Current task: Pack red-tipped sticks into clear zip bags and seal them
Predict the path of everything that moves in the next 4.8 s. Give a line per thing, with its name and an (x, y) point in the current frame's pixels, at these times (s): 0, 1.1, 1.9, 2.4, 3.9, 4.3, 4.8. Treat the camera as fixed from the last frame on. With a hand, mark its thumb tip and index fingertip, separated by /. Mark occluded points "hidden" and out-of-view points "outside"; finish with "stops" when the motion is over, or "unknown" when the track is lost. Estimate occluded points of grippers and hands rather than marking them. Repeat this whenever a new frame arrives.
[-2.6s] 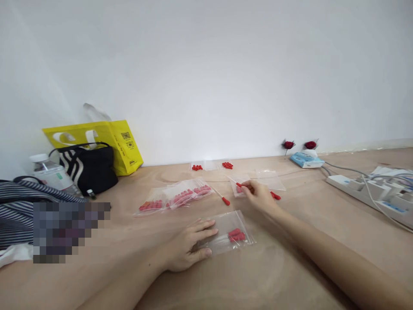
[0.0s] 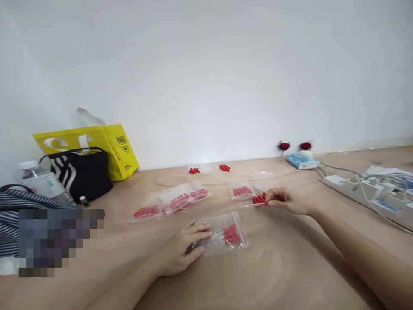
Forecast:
red-tipped stick: (261, 204) (225, 220) hidden hidden hidden hidden hidden
red-tipped stick: (253, 197) (253, 197) (255, 199) (261, 190) (233, 213) (223, 222) (222, 225)
left hand: (202, 249)/(215, 235) (203, 252)/(214, 226) (203, 253)/(215, 232) (203, 253)/(215, 232) (203, 252)/(212, 225) (203, 252)/(213, 225) (205, 253)/(217, 231)
right hand: (268, 204)/(269, 206) (230, 218)/(232, 209) (255, 204)/(262, 206) (267, 188)/(270, 188) (235, 214)/(239, 214) (227, 220)/(231, 226) (235, 208)/(237, 214)

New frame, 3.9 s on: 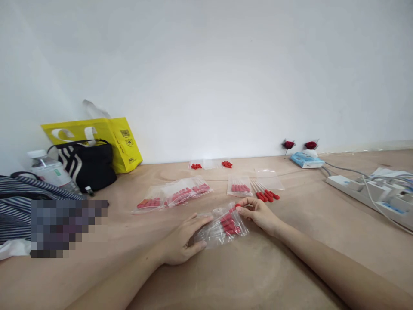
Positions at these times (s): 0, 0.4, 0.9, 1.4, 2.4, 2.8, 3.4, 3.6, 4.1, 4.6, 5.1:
clear zip bag: (221, 226) (219, 226) (222, 226) (240, 200) (223, 190) stops
clear zip bag: (268, 182) (268, 182) (268, 182) (268, 182) (268, 182) (260, 179) (221, 232) (217, 237) (219, 234) stops
red-tipped stick: (234, 208) (223, 216) (222, 219) hidden hidden hidden hidden hidden hidden hidden hidden
red-tipped stick: (272, 194) (272, 194) (272, 194) (272, 194) (272, 194) (272, 194) (272, 194) (272, 194) (272, 194) (261, 183) (252, 214)
left hand: (203, 245)/(212, 219) (203, 244)/(214, 219) (204, 245)/(217, 225) (205, 241)/(211, 214) (205, 245)/(213, 223) (205, 243)/(212, 222) (204, 240)/(210, 223) (194, 239)/(204, 225) (213, 256)/(220, 226) (210, 245)/(215, 219) unknown
right hand: (236, 210)/(239, 209) (228, 215)/(231, 221) (236, 204)/(237, 209) (251, 182)/(251, 189) (271, 183)/(276, 183) (254, 170)/(257, 175) (240, 203)/(245, 211) (269, 187)/(273, 191) (269, 192)/(276, 200) (260, 185)/(258, 183) (257, 214)/(257, 217)

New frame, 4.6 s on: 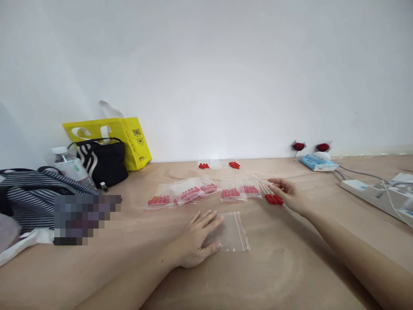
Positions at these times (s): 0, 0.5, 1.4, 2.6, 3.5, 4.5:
clear zip bag: (227, 232) (227, 232) (223, 229) (229, 225) stops
red-tipped stick: (271, 184) (261, 215) (235, 227) (231, 225) stops
red-tipped stick: (276, 196) (276, 196) (276, 196) (276, 196) (278, 190) (243, 215)
right hand: (270, 186)/(267, 184) (267, 215)/(266, 219) (241, 234)/(239, 227) (250, 207)/(251, 211) (276, 191)/(273, 193) (245, 217)/(244, 216)

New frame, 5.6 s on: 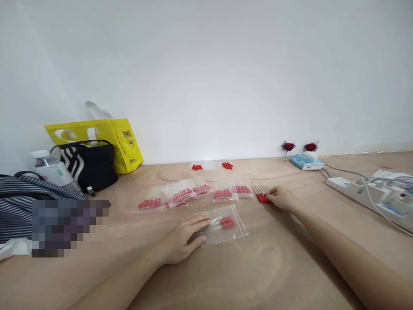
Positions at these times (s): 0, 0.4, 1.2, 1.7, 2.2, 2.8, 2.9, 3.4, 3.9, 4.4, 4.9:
red-tipped stick: (266, 195) (267, 186) (252, 213) (222, 216) (221, 221) stops
red-tipped stick: (261, 195) (261, 195) (261, 195) (261, 195) (263, 194) (265, 193) (263, 185) (255, 207) (257, 211) (233, 213) (222, 216)
left hand: (204, 239)/(212, 223) (204, 238)/(213, 222) (203, 239)/(212, 224) (203, 239)/(210, 213) (203, 239)/(212, 224) (204, 239)/(213, 224) (204, 239)/(213, 224) (204, 240)/(212, 224) (204, 240)/(212, 224) (203, 240)/(212, 219) (204, 239)/(211, 214)
right hand: (267, 197)/(268, 199) (270, 191)/(270, 196) (257, 213)/(257, 214) (228, 213)/(230, 205) (250, 196)/(252, 196) (264, 192)/(271, 201) (263, 189)/(268, 196) (265, 208)/(261, 209) (268, 211)/(265, 213) (240, 214)/(238, 212) (226, 211)/(230, 207)

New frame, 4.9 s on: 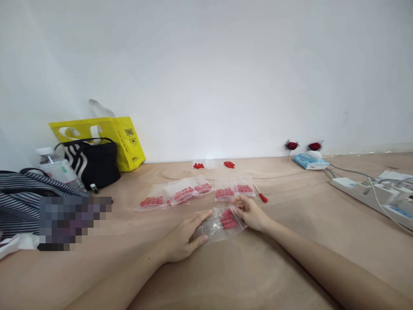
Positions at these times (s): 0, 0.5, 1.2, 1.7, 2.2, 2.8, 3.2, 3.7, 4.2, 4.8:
red-tipped stick: (260, 194) (260, 194) (261, 193) (264, 204) (257, 212) (252, 214) (239, 215) (226, 218) hidden hidden
left hand: (206, 238)/(213, 212) (206, 239)/(214, 222) (206, 238)/(214, 222) unknown
right hand: (228, 210)/(232, 206) (263, 191)/(269, 195) (262, 194)/(268, 204) (272, 205)/(270, 206) (263, 213)/(262, 215) (258, 216)/(258, 217) (244, 217)/(242, 217) (231, 217)/(237, 213) (236, 226)/(240, 221) (235, 233)/(232, 221)

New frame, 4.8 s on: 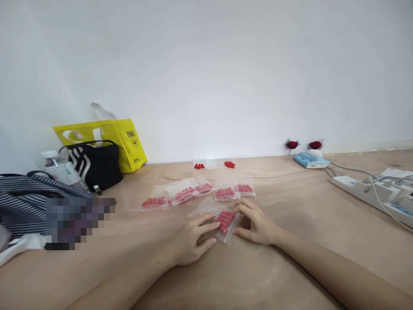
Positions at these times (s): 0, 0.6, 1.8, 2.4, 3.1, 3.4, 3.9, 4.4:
clear zip bag: (217, 219) (222, 215) (221, 209) (219, 210) (218, 208) (218, 207) (219, 213) (262, 181)
left hand: (213, 242)/(221, 226) (207, 219)/(217, 216) (211, 223)/(211, 224) (212, 221)/(215, 223) (211, 220)/(214, 222) (207, 219)/(210, 223) (215, 229)/(213, 231) (218, 206)/(224, 194)
right hand: (235, 232)/(232, 220) (239, 224)/(228, 221) (229, 219)/(230, 221) (219, 221)/(221, 223) (223, 218)/(225, 223) (244, 213)/(246, 218) (229, 224)/(227, 223) (277, 174)/(280, 180)

